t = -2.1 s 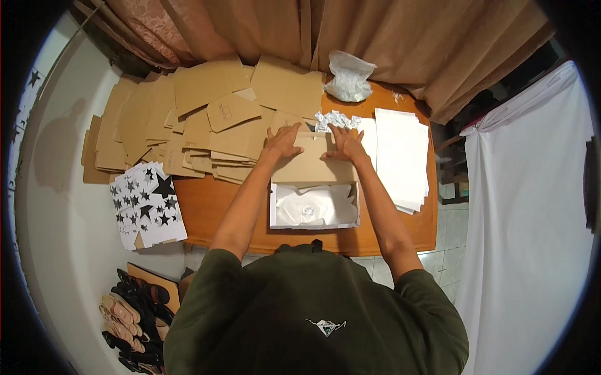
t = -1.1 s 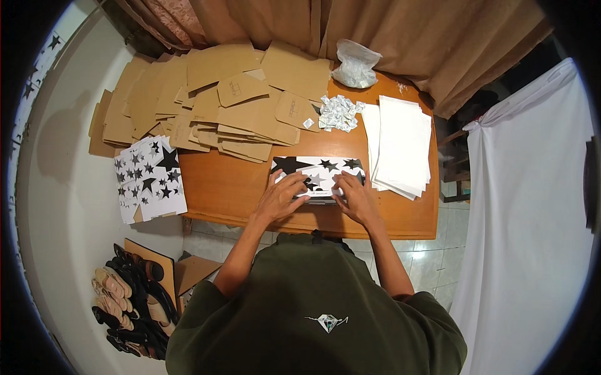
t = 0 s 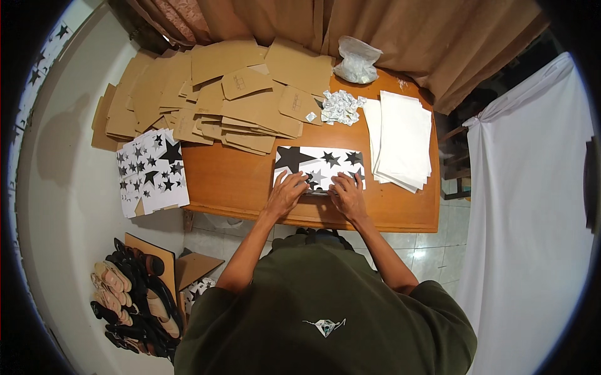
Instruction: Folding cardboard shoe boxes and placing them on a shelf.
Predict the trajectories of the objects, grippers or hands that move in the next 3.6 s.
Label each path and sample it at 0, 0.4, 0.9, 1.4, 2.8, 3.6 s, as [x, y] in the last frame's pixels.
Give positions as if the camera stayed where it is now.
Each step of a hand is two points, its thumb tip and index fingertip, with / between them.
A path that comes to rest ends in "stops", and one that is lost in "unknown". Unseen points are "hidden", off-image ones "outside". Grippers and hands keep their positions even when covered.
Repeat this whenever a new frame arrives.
right hand: [331, 193]/[332, 186] [349, 195]/[355, 171] [353, 195]/[362, 181] [342, 195]/[347, 178] [326, 200]/[322, 188] [322, 198]/[320, 189]

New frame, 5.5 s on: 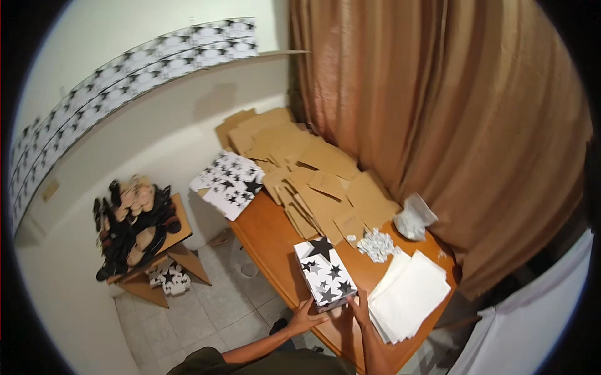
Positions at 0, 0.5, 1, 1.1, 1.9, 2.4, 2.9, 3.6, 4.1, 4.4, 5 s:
white shoe box with black stars: [325, 274] [269, 301] [116, 321] [91, 320] hidden hidden hidden hidden hidden hidden hidden
left hand: [325, 319]/[312, 297] [272, 328]/[249, 308] [145, 348]/[126, 334] [118, 345]/[101, 331] unknown
right hand: [345, 297]/[352, 285] [294, 319]/[304, 290] [156, 336]/[147, 299] [127, 333]/[115, 297] unknown

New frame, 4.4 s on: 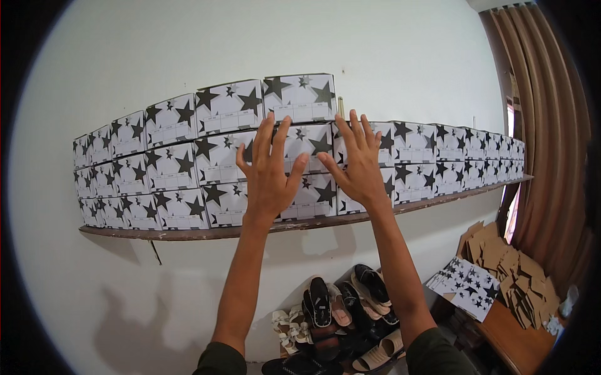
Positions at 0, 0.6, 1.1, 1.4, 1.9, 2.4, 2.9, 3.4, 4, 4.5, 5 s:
white shoe box with black stars: [465, 290] [465, 290] [465, 290] [465, 290] [465, 290] [469, 297] [471, 296] [478, 285] [497, 262] [525, 260] [556, 293]
left hand: [307, 157]/[284, 121] [400, 315]/[397, 285] [466, 333]/[461, 323] [479, 325]/[472, 317] [471, 313]/[463, 311] [464, 312]/[455, 313] [464, 312]/[453, 312] [470, 292]/[463, 289] [497, 262]/[493, 258] [511, 273]/[506, 266] [540, 294]/[539, 297]
right hand: [324, 155]/[343, 119] [437, 305]/[455, 278] [498, 342]/[507, 331] [502, 332]/[509, 324] [488, 319]/[492, 314] [479, 317]/[483, 313] [483, 313]/[490, 308] [487, 303]/[495, 294] [507, 280]/[508, 272] [536, 278]/[538, 272] unknown

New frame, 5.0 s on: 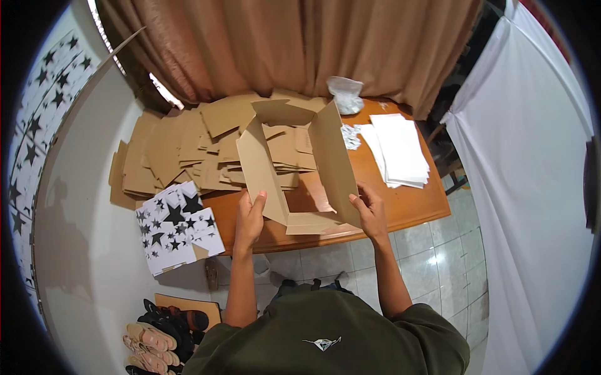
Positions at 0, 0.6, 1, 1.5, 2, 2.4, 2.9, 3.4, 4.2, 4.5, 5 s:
white shoe box with black stars: [299, 169] [382, 189] [393, 167] [383, 144] [377, 123] [382, 122] [382, 124] [380, 124] [384, 121] [385, 121] [392, 113]
left hand: [262, 192]/[265, 187] [358, 188]/[355, 183] [367, 176]/[362, 152] [373, 163]/[364, 135] [378, 155]/[365, 115] [380, 157]/[374, 117] [377, 160]/[374, 122] [371, 157]/[376, 122] [370, 161]/[377, 127] [372, 159]/[376, 129] [379, 174]/[376, 161]
right hand: [351, 196]/[348, 182] [402, 205]/[390, 194] [404, 180]/[399, 169] [397, 155]/[404, 130] [385, 140]/[392, 114] [382, 134]/[391, 108] [373, 136]/[387, 106] [374, 130]/[384, 105] [380, 124]/[387, 102] [380, 122]/[390, 102] [389, 115]/[401, 98]

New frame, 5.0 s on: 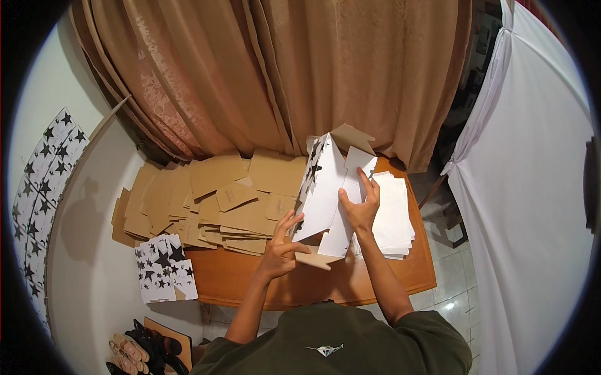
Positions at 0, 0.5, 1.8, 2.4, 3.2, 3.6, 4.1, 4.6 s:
white shoe box with black stars: [334, 197] [335, 195] [332, 198] [334, 199] [325, 204] [328, 204] [324, 205] [323, 206]
left hand: [312, 265]/[310, 251] [318, 236]/[309, 223] [317, 228]/[304, 222] [321, 229]/[299, 211] [312, 174]/[303, 146] [312, 184]/[323, 179] [319, 192]/[323, 179] [306, 192]/[319, 183]

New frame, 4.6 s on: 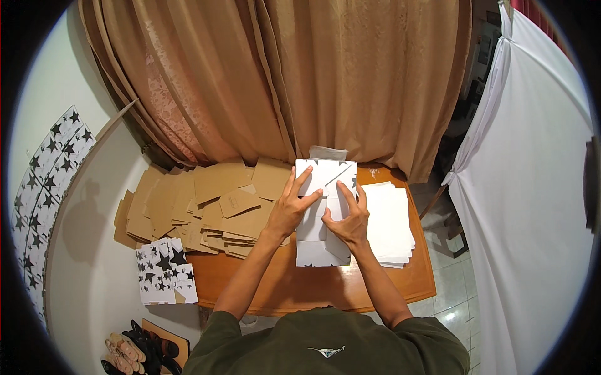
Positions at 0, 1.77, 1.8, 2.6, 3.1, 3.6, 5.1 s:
white shoe box with black stars: [325, 213] [327, 212] [327, 211] [313, 196] [325, 227] [309, 225] [317, 256]
left hand: [309, 200]/[321, 190] [318, 204]/[321, 189] [321, 205]/[315, 183] [333, 253]/[329, 238] [290, 244]/[269, 226] [282, 251]/[265, 244] [286, 276]/[282, 275]
right hand: [331, 211]/[342, 182] [330, 211]/[341, 184] [330, 211]/[341, 184] [356, 213]/[355, 204] [368, 236]/[369, 222] [360, 231]/[369, 214] [345, 274]/[355, 255]

